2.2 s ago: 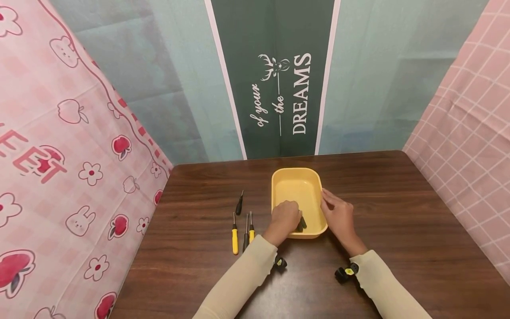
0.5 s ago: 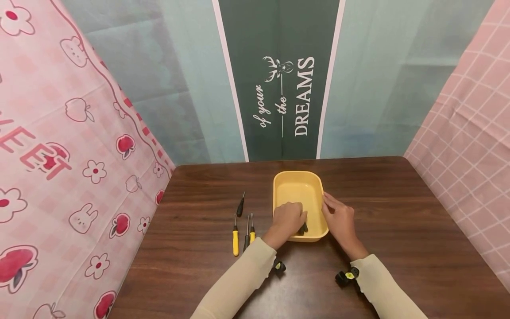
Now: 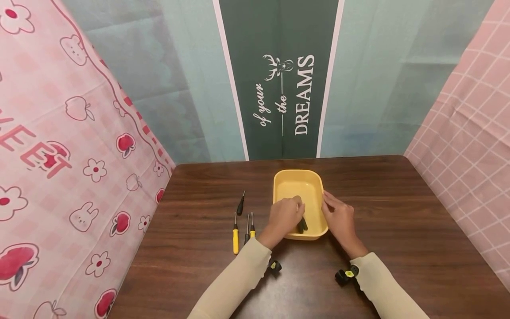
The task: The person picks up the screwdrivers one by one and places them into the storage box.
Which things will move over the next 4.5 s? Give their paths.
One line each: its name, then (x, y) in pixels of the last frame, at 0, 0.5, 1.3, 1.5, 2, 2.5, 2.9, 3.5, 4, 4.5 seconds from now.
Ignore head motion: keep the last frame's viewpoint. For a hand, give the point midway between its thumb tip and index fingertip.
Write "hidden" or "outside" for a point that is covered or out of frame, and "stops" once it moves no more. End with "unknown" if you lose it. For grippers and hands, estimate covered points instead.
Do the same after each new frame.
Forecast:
left hand: (308, 208) (303, 205) (293, 206) (290, 206) (286, 206) (281, 207) (277, 208) (273, 210) (271, 212) (268, 213)

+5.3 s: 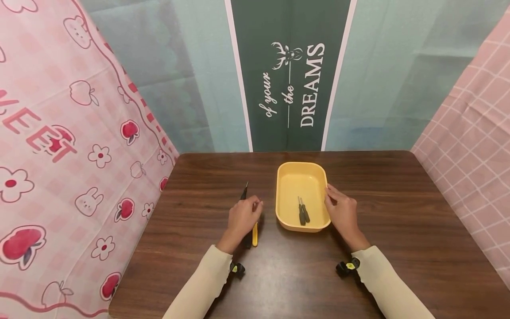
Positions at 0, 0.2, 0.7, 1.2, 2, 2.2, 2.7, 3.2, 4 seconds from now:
left hand: (266, 206) (264, 207) (260, 207) (257, 209) (251, 212) (248, 215) (244, 220) (241, 222) (241, 227)

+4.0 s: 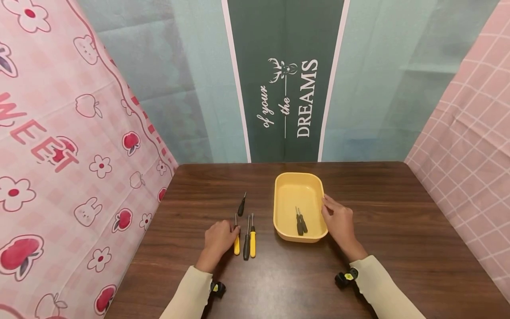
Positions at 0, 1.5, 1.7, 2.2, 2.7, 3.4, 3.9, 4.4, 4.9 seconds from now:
yellow-handled screwdriver: (237, 237) (238, 237) (238, 237) (237, 236) (237, 235) (240, 232) (244, 229) (247, 227) (250, 226)
left hand: (239, 236) (241, 240) (241, 240) (240, 239) (240, 237) (244, 235) (247, 233) (251, 230) (254, 229)

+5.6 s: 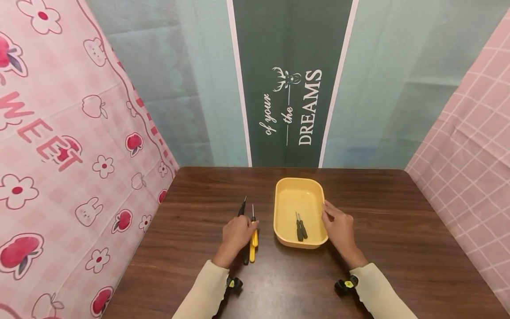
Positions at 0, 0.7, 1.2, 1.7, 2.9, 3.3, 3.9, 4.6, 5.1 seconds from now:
yellow-handled screwdriver: (254, 227) (259, 226) (262, 224) (264, 224) (270, 222) (272, 221) (276, 219) (280, 219) (281, 219)
left hand: (258, 231) (262, 230) (266, 229) (269, 228) (275, 226) (276, 225) (281, 223) (284, 223) (286, 223)

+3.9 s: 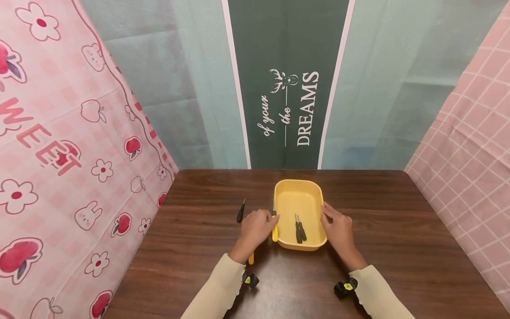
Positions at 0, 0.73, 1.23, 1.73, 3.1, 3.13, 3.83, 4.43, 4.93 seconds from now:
yellow-handled screwdriver: (274, 221) (278, 220) (279, 220) (280, 219) (285, 218) (285, 217) (286, 220) stops
left hand: (280, 224) (283, 224) (284, 225) (286, 222) (291, 219) (291, 219) (291, 223) stops

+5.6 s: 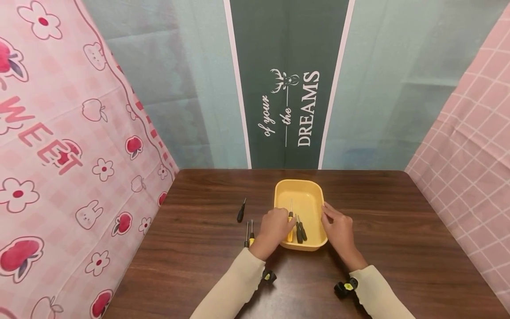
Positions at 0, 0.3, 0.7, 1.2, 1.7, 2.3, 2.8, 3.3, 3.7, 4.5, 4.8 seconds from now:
yellow-handled screwdriver: (290, 222) (292, 221) (292, 219) (293, 218) (293, 216) (293, 215) (294, 214) (292, 213) (291, 213) (282, 211) (280, 211)

